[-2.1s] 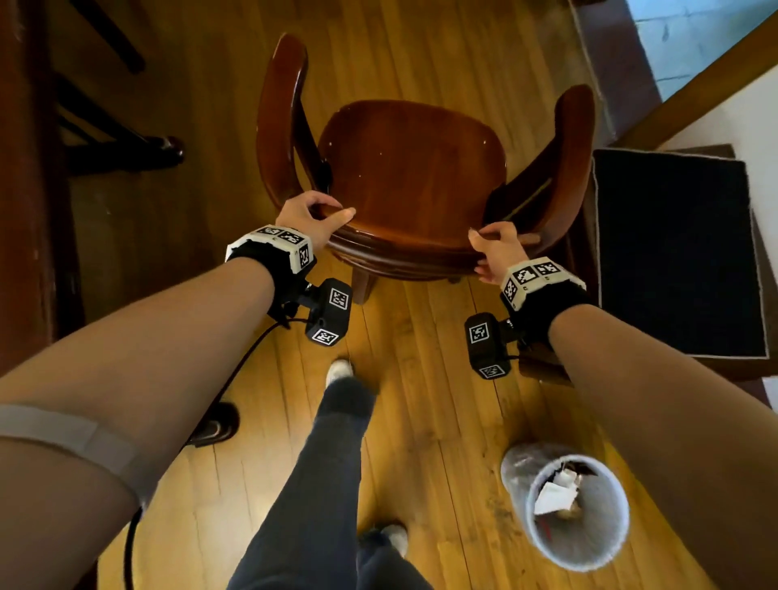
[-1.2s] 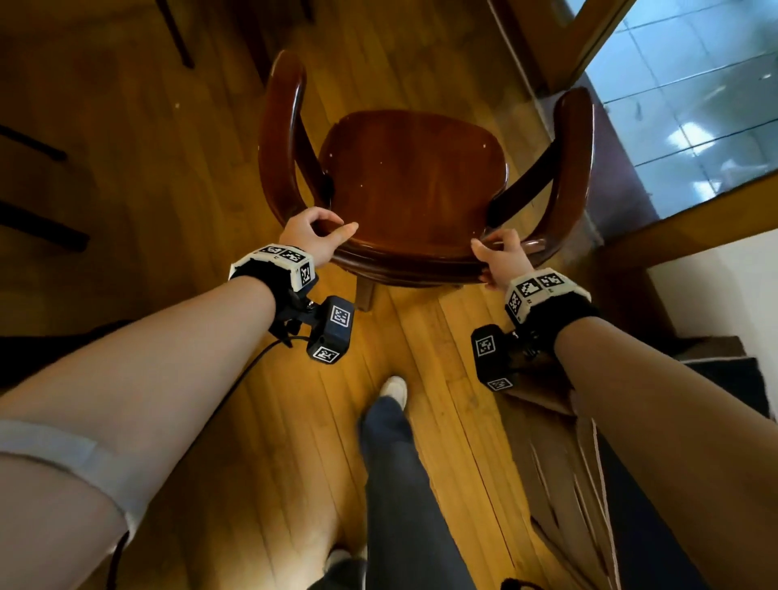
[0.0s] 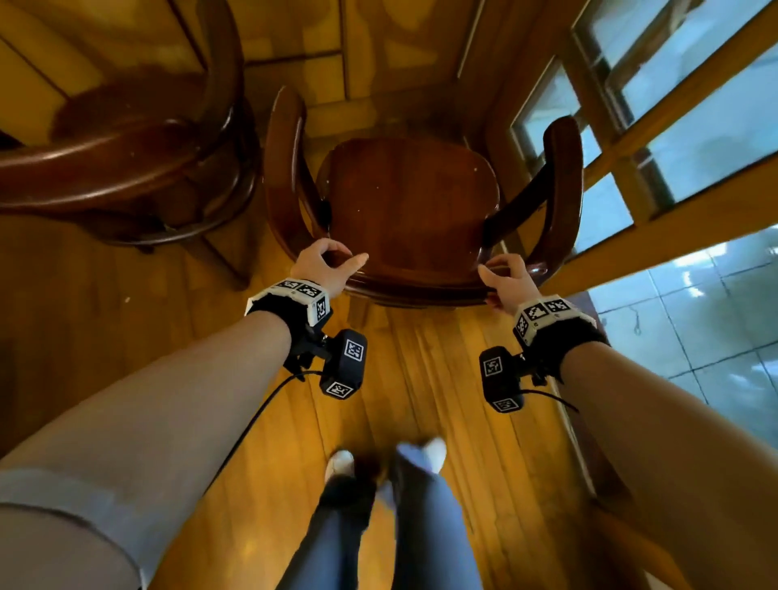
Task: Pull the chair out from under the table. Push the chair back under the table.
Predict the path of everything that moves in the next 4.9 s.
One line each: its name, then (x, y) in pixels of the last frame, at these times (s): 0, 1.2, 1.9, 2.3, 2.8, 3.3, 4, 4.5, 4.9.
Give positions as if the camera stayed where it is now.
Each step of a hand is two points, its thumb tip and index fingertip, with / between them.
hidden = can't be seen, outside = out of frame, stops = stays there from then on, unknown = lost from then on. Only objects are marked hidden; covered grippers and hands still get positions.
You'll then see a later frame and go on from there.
dark wooden armchair: (411, 213) (463, 11) (339, 25) hidden hidden hidden hidden hidden hidden
left hand: (367, 253)/(351, 256) (407, 83)/(379, 85) (43, 354)/outside outside outside outside outside outside outside
right hand: (479, 265)/(488, 264) (504, 72)/(500, 66) (127, 218)/(138, 221) outside outside outside outside outside outside

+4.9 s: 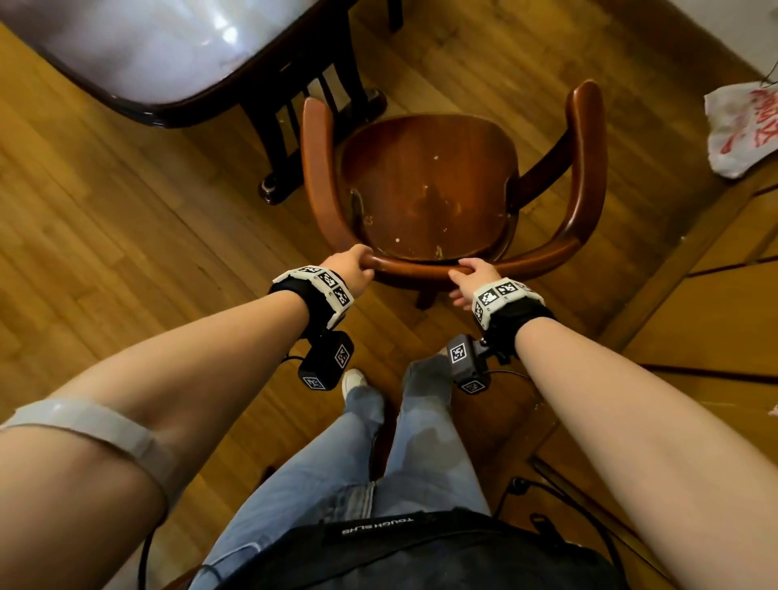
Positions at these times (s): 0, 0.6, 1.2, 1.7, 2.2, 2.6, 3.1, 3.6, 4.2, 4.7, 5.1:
wooden armchair with speckled seat: (434, 192) (437, 189) (427, 185) (416, 186) (410, 266) (423, 377) (436, 459) (435, 427) (467, 333) hidden hidden
left hand: (370, 270)/(368, 250) (390, 244)/(366, 228) (322, 185)/(290, 171) (314, 199)/(282, 170) (305, 270)/(280, 220) (329, 349)/(328, 283) (369, 407)/(391, 340) (386, 358)/(371, 347) (438, 61)/(444, 55) outside outside
right hand: (455, 270)/(463, 259) (498, 260)/(487, 262) (409, 253)/(415, 267) (372, 254)/(379, 270) (349, 338)/(357, 348) (341, 427)/(342, 434) (349, 477)/(346, 481) (410, 441)/(412, 444) (496, 125)/(500, 137) outside outside

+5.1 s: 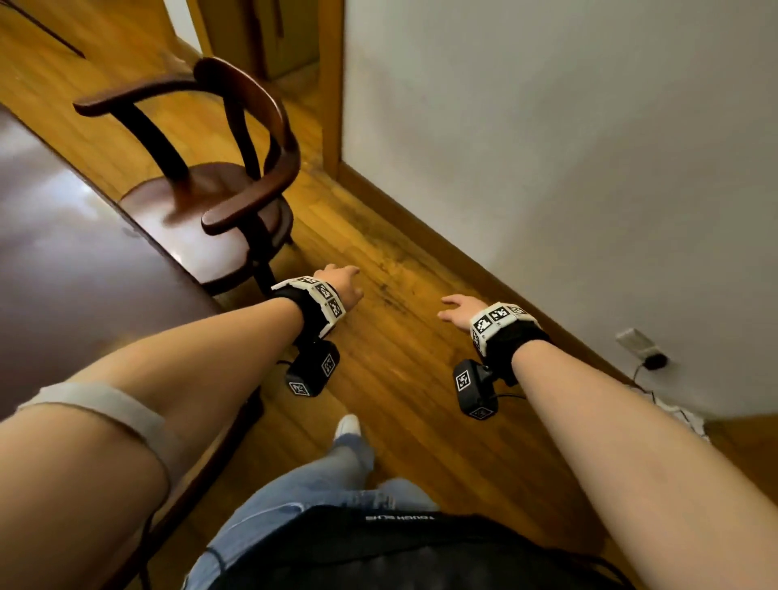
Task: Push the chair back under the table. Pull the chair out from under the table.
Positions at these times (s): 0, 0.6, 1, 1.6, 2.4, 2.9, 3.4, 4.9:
glossy wooden armchair: (209, 213) (209, 213) (217, 166) (212, 181) (277, 233) (359, 312) (419, 382) (411, 386)
left hand: (362, 291)/(355, 270) (335, 154)/(321, 153) (278, 157)/(259, 163) (262, 171)/(268, 190) (340, 212)/(347, 225) (431, 270)/(436, 281) (467, 297)/(462, 310) (442, 299)/(447, 305)
right hand: (436, 314)/(440, 300) (406, 146)/(403, 145) (321, 121)/(320, 117) (265, 113)/(265, 107) (327, 153)/(316, 150) (393, 215)/(382, 217) (436, 286)/(398, 288) (351, 320)/(340, 316)

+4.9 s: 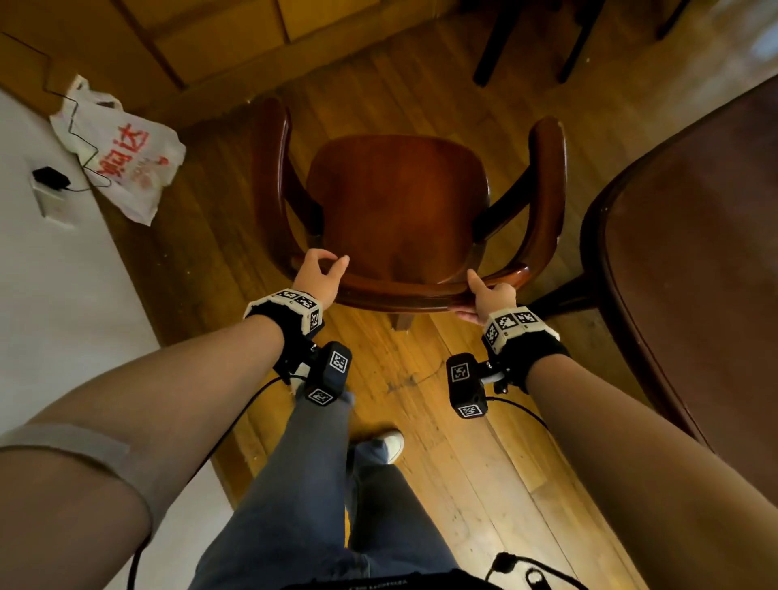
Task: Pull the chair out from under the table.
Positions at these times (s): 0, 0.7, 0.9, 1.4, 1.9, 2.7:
glossy wooden armchair: (401, 213) (402, 34) outside outside outside outside
left hand: (345, 255)/(334, 258) (365, 61)/(352, 76) (375, 6)/(362, 25) outside outside outside
right hand: (466, 277)/(475, 289) (476, 81)/(485, 103) (483, 17)/(490, 43) outside outside outside

